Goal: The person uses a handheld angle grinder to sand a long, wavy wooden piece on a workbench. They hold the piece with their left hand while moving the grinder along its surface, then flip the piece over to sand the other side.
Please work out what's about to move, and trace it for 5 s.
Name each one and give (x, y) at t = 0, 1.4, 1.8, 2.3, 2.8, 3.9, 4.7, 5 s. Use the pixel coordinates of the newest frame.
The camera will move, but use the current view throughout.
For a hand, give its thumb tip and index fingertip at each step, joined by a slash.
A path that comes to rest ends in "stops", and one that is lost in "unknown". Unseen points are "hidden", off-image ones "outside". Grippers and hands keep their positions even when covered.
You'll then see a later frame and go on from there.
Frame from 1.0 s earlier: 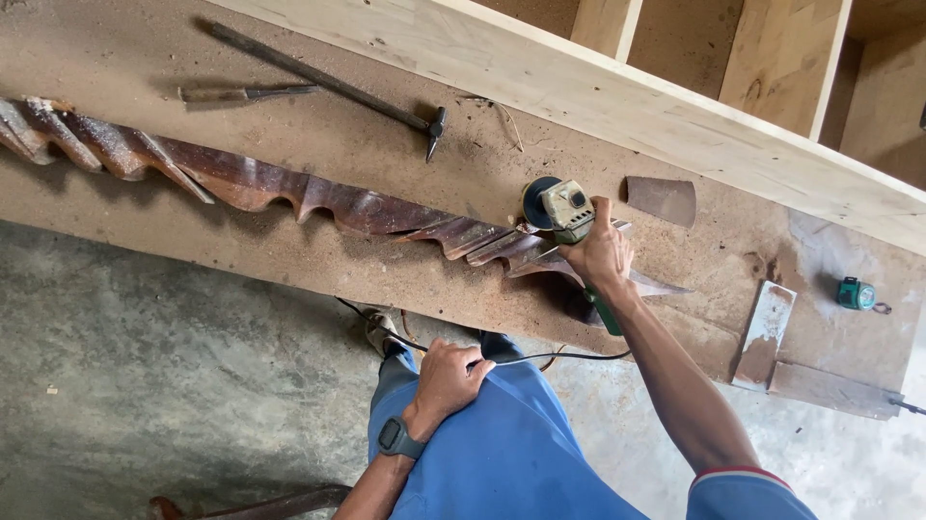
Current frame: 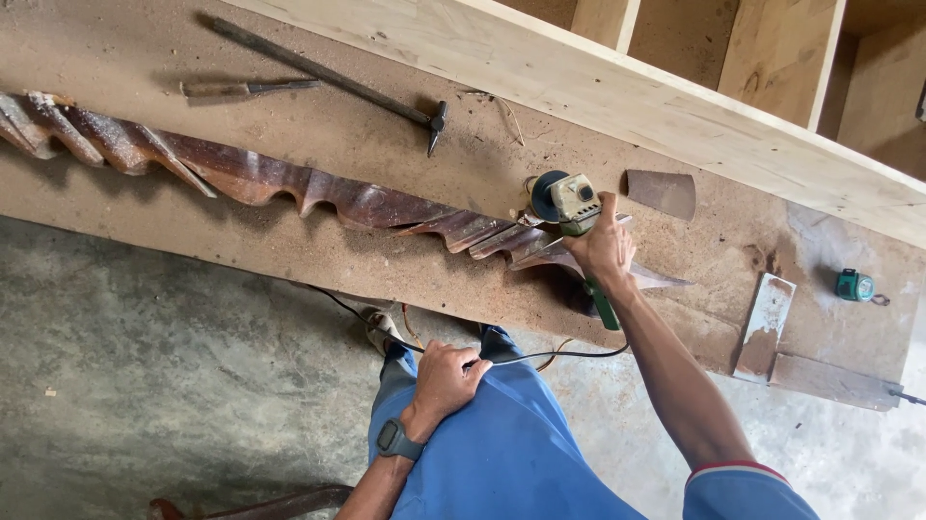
green corded angle grinder: (586, 241) (607, 256) (585, 245) (588, 244) (620, 251) (616, 264) (691, 345) (675, 411)
left hand: (488, 363)/(479, 369) (473, 363)/(455, 374) (472, 363)/(455, 371) (476, 365)/(464, 374) (474, 368)/(455, 378) (471, 372)/(453, 381) (551, 420)/(561, 352) (583, 469)/(598, 404)
right hand: (564, 241)/(594, 202) (587, 245)/(633, 217) (576, 240)/(601, 201) (572, 241)/(605, 192) (599, 244)/(649, 214) (599, 254)/(647, 226) (719, 322)/(715, 323) (701, 387)/(687, 379)

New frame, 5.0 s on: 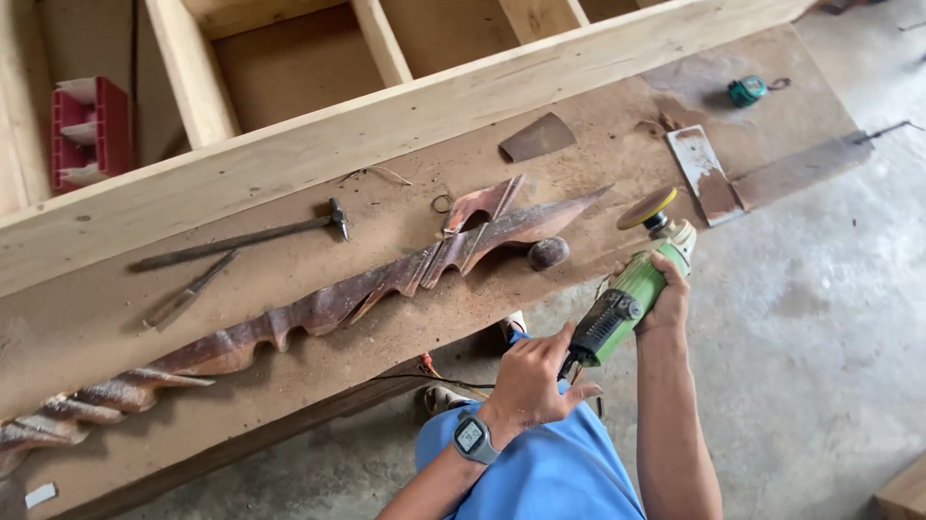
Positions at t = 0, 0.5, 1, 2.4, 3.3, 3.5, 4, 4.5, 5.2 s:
green corded angle grinder: (637, 286) (643, 292) (536, 254) (224, 514) (113, 419) (95, 400) (99, 385) stops
left hand: (595, 380)/(572, 323) (611, 359)/(598, 333) (563, 300)/(554, 284) outside outside outside outside outside outside

